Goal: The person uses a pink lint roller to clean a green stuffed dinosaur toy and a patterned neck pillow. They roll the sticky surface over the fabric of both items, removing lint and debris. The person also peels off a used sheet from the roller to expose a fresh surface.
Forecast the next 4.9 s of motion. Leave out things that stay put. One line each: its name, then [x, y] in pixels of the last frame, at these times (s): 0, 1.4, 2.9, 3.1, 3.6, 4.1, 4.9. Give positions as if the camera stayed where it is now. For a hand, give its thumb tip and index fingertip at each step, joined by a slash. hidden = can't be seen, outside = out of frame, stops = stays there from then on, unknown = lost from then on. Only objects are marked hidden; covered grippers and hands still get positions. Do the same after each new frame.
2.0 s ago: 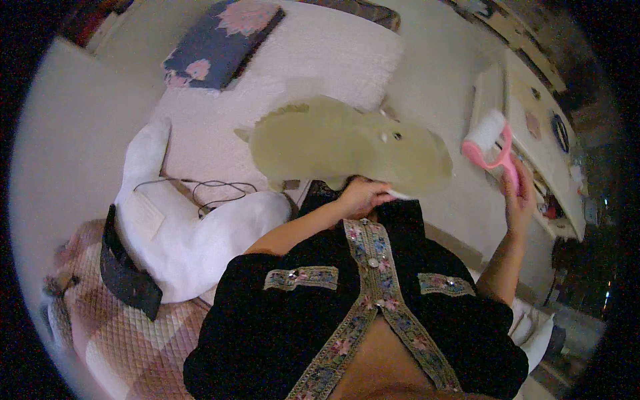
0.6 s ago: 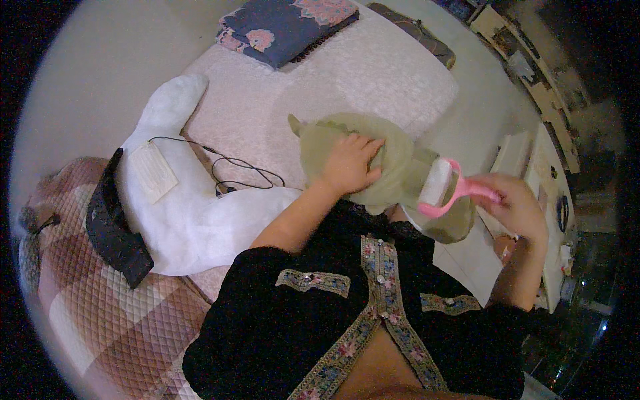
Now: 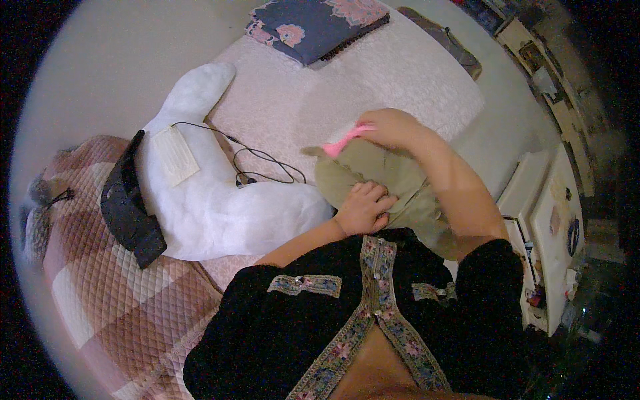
green stuffed dinosaur toy: [390, 182] [401, 192] [417, 191] [415, 189] [414, 176] [417, 175] [415, 187]
pink lint roller: [345, 140] [387, 159] [506, 273] [497, 230] [469, 230] [482, 252] [510, 203]
left hand: [384, 216]/[396, 200] [388, 215]/[399, 195] [395, 204]/[405, 180] [401, 197]/[422, 174] [409, 181]/[420, 170] [408, 180]/[418, 167] [429, 209]/[441, 189]
right hand: [362, 137]/[362, 126] [403, 166]/[397, 150] [509, 293]/[517, 278] [500, 264]/[509, 248] [478, 256]/[482, 241] [486, 275]/[493, 262] [516, 228]/[519, 214]

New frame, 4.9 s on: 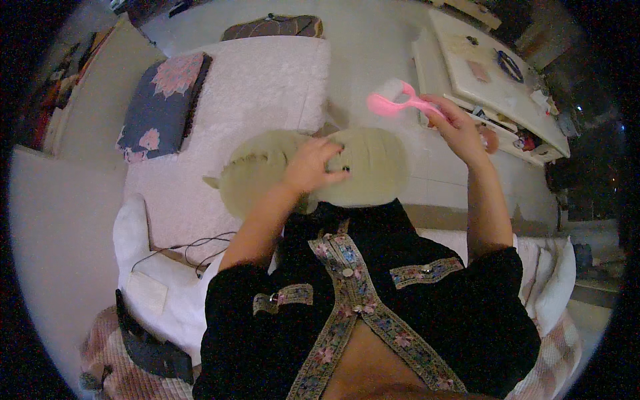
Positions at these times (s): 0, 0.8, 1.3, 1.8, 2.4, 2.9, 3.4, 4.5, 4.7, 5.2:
green stuffed dinosaur toy: [315, 168] [314, 184] [317, 184] [315, 187] [306, 177] [314, 148] [343, 160] [343, 158] [338, 173] [324, 175]
pink lint roller: [402, 101] [428, 185] [323, 125] [375, 161] [374, 134] [443, 93] [400, 107] [439, 138] [386, 128] [370, 139]
left hand: [343, 173]/[339, 149] [341, 213]/[347, 202] [341, 214]/[344, 199] [346, 215]/[349, 199] [235, 167]/[227, 169] [233, 191]/[216, 172] [294, 189]/[278, 171] [275, 202]/[263, 192] [279, 211]/[267, 199] [261, 229]/[248, 221]
right hand: [428, 115]/[422, 100] [454, 183]/[445, 171] [353, 128]/[342, 114] [399, 160]/[389, 149] [396, 149]/[397, 141] [449, 131]/[450, 109] [427, 131]/[424, 110] [452, 142]/[456, 140] [412, 113]/[412, 118] [387, 124]/[389, 126]

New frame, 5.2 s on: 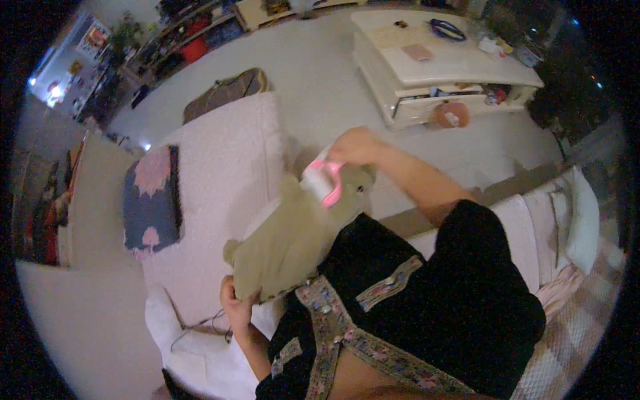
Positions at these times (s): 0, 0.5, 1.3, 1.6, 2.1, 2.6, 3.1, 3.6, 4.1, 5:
green stuffed dinosaur toy: [295, 228] [278, 239] [297, 227] [305, 228] [292, 240] [309, 232] [311, 229] [309, 223] [320, 218] [301, 221]
pink lint roller: [325, 178] [342, 143] [407, 158] [378, 143] [241, 231] [365, 185] [372, 139] [405, 116] [400, 140] [283, 175]
left hand: [258, 292]/[245, 288] [243, 309]/[232, 305] [229, 284]/[222, 281] [245, 289]/[241, 277] [244, 260]/[241, 258] [261, 263]/[256, 266] [243, 267]/[242, 269] [246, 267]/[220, 255] [270, 251]/[243, 226] [326, 248]/[325, 227]
right hand: [333, 158]/[338, 157] [355, 120]/[363, 119] [413, 135]/[422, 133] [387, 126]/[398, 130] [253, 218]/[251, 210] [382, 174]/[376, 165] [386, 152]/[388, 148] [407, 147]/[408, 134] [408, 165]/[410, 158] [317, 188]/[303, 165]

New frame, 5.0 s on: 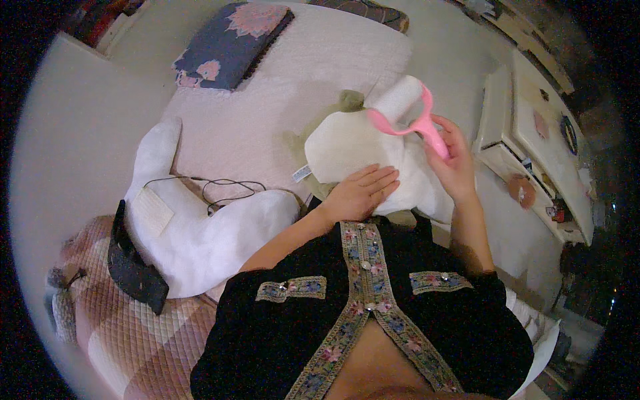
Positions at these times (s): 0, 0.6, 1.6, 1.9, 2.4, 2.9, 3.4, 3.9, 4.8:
green stuffed dinosaur toy: [380, 160] [378, 161] [379, 165] [383, 166] [391, 166] [390, 167] [391, 168] [396, 169] [395, 164]
pink lint roller: [408, 112] [362, 130] [412, 162] [427, 175] [458, 196] [464, 201] [451, 194] [491, 218] [468, 215]
left hand: [379, 199]/[397, 182] [377, 198]/[393, 183] [370, 202]/[379, 193] [369, 201]/[379, 194] [370, 198]/[380, 191] [368, 197]/[377, 190] [368, 197]/[376, 189] [369, 196]/[376, 190] [358, 197]/[382, 161]
right hand: [426, 148]/[432, 121] [385, 150]/[382, 129] [431, 183]/[432, 165] [449, 196]/[449, 179] [476, 213]/[477, 198] [490, 201]/[491, 211] [480, 192]/[480, 204] [512, 224]/[508, 232] [491, 216]/[492, 221]

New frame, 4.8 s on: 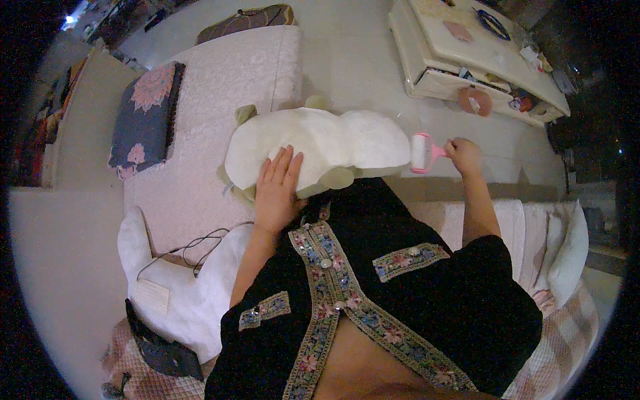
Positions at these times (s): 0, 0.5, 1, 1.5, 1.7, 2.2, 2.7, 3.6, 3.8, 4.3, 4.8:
green stuffed dinosaur toy: [315, 148] [305, 141] [312, 134] [306, 156] [318, 175] [305, 169] [310, 163] [309, 164] [306, 163] [311, 162] [311, 162]
pink lint roller: [426, 153] [355, 137] [427, 128] [441, 101] [414, 97] [337, 139] [432, 140] [355, 134] [408, 128] [369, 134] [374, 134]
left hand: [301, 195]/[299, 153] [279, 160]/[275, 135] [275, 153]/[276, 138] [244, 138]/[248, 133] [257, 144]/[256, 144] [285, 149]/[271, 126] [279, 148]/[268, 129] [266, 144]/[267, 132] [267, 142]/[269, 131] [262, 142]/[264, 133] [263, 145]/[263, 135]
right hand: [448, 141]/[453, 146] [394, 116]/[401, 122] [451, 123]/[454, 130] [472, 104]/[467, 111] [447, 87]/[445, 96] [363, 112]/[372, 117] [450, 120]/[459, 127] [378, 112]/[385, 115] [430, 114]/[437, 119] [402, 115]/[405, 118] [400, 116]/[405, 123]

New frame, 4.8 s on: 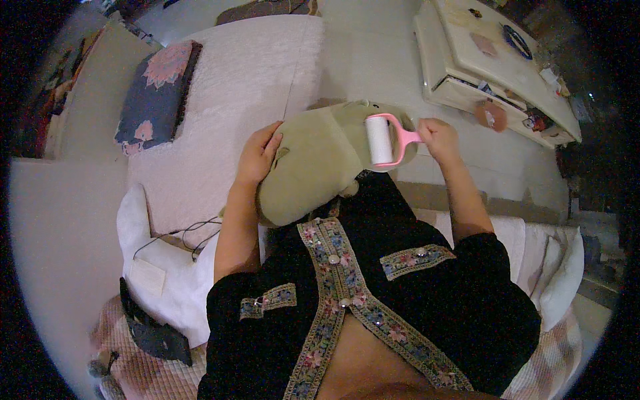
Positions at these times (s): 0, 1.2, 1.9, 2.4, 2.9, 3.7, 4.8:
green stuffed dinosaur toy: [325, 158] [319, 161] [313, 170] [319, 167] [321, 161] [298, 176] [279, 168]
pink lint roller: [391, 138] [389, 143] [308, 120] [343, 120] [435, 151] [458, 110] [369, 129]
left hand: [278, 136]/[279, 126] [310, 170]/[295, 136] [322, 198]/[330, 183] [321, 196]/[330, 181] [321, 186]/[332, 171] [226, 174]/[229, 161] [307, 146]/[309, 136]
right hand: [419, 123]/[422, 130] [418, 129]/[421, 135] [331, 93]/[347, 101] [358, 97]/[373, 101] [453, 137]/[463, 153] [472, 114]/[461, 126] [397, 145]/[398, 126]

